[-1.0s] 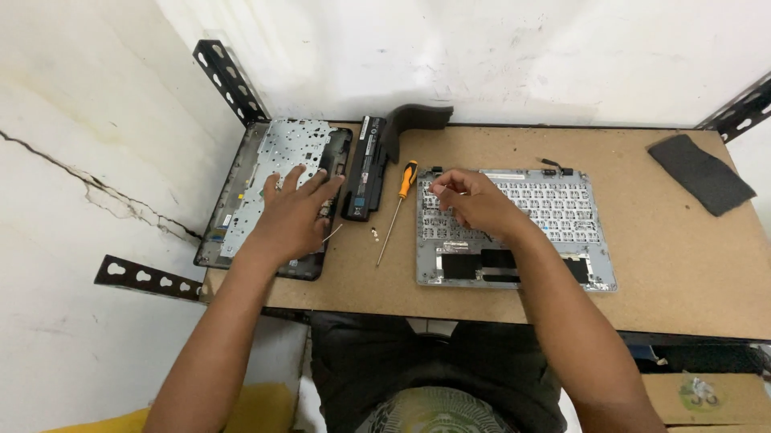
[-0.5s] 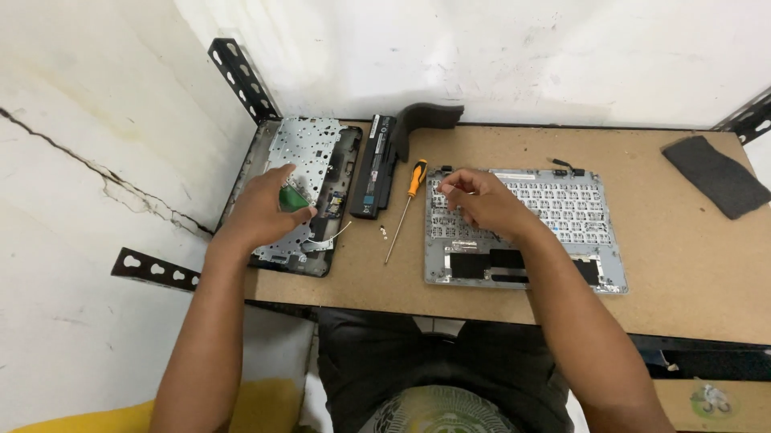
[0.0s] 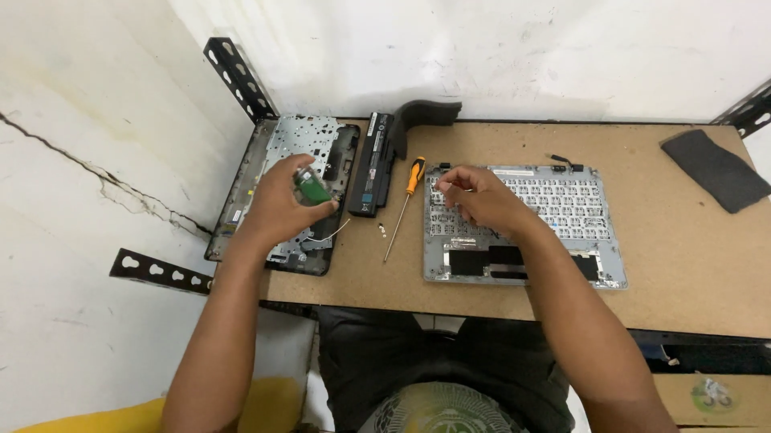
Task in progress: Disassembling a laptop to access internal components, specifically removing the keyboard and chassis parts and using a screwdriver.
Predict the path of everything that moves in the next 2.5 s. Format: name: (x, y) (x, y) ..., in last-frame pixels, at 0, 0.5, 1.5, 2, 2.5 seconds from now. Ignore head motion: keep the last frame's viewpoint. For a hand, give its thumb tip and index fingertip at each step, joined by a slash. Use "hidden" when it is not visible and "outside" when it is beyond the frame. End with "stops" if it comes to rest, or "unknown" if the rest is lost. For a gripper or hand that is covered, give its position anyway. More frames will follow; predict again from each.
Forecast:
small green circuit board: (312, 188) (363, 180) (335, 180) stops
left hand: (335, 203)/(312, 158) (373, 205)/(379, 157) (299, 183)/(286, 154) (324, 194)/(274, 153) (325, 196)/(267, 142)

